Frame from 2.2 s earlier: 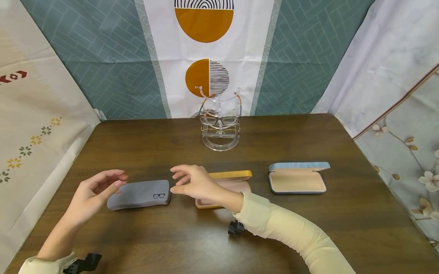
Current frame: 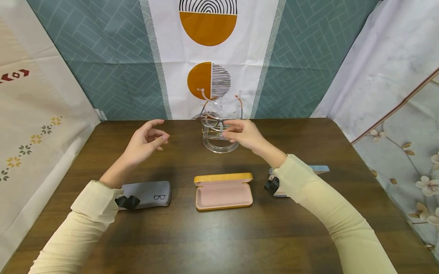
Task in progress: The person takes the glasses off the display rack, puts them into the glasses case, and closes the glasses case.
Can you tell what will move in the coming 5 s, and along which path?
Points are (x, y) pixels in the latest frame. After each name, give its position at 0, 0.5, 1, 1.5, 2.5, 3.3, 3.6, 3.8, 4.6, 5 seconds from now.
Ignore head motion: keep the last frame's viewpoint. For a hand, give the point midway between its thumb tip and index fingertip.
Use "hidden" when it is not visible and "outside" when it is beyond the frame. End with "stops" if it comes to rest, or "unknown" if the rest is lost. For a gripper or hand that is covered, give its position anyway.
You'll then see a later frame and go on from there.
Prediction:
left hand: (164, 128) (168, 114) (175, 104) (185, 98) (195, 107) (199, 111) (200, 112) (199, 112) (197, 112) (196, 113)
right hand: (221, 128) (233, 118) (239, 110) (241, 108) (237, 112) stops

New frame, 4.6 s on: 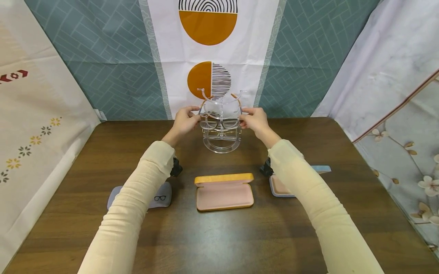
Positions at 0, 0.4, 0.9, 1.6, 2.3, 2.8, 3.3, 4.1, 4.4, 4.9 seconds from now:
gray-framed glasses with orange temple tips: (221, 119) (220, 120) (220, 123) (220, 129) (222, 133) (222, 138) (221, 143) (222, 149) (223, 151) (222, 153)
left hand: (197, 112) (196, 113) (196, 116) (196, 121) (197, 127) (196, 131) (195, 136) (195, 141) stops
right hand: (238, 113) (238, 114) (239, 116) (241, 121) (242, 127) (243, 131) (244, 135) (246, 141) (246, 144) (245, 146)

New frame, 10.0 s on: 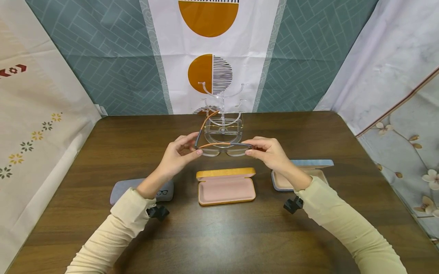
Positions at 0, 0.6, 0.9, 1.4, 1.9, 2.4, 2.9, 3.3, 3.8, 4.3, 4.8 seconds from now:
gray-framed glasses with orange temple tips: (223, 148) (222, 148) (222, 149) (222, 150) (223, 151) (223, 152) (224, 153) (224, 154) (224, 156) (227, 160) (227, 167)
left hand: (197, 143) (199, 142) (199, 143) (200, 145) (202, 147) (204, 151) (206, 152) (206, 153) (203, 155) (200, 160) (200, 166)
right hand: (242, 148) (242, 149) (241, 149) (241, 150) (242, 150) (243, 149) (245, 149) (245, 150) (247, 152) (248, 156) (250, 162)

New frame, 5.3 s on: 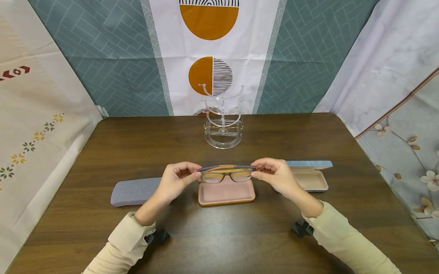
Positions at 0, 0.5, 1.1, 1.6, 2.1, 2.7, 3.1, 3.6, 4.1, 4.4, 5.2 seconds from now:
gray-framed glasses with orange temple tips: (226, 174) (227, 180) (227, 185) (227, 189) (227, 192) stops
left hand: (199, 173) (200, 179) (200, 185) (200, 190) (202, 192) (203, 192) (202, 194) (200, 195) (194, 188) (189, 176) (199, 169)
right hand: (250, 171) (251, 176) (250, 182) (249, 187) (249, 188) (248, 188) (248, 189) (250, 187) (255, 183) (257, 176) (249, 169)

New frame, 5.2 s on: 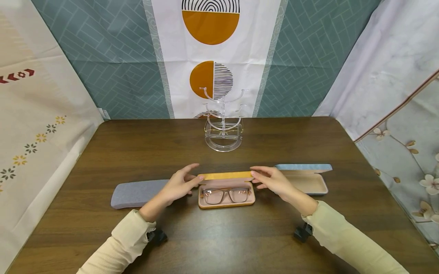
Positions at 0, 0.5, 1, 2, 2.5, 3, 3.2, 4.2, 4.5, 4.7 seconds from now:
left hand: (199, 172) (202, 178) (202, 180) (202, 188) (202, 190) (203, 196) (202, 197) (200, 178) (199, 169) (198, 163)
right hand: (249, 172) (248, 175) (248, 176) (249, 184) (250, 186) (250, 191) (251, 192) (252, 175) (251, 167) (249, 161)

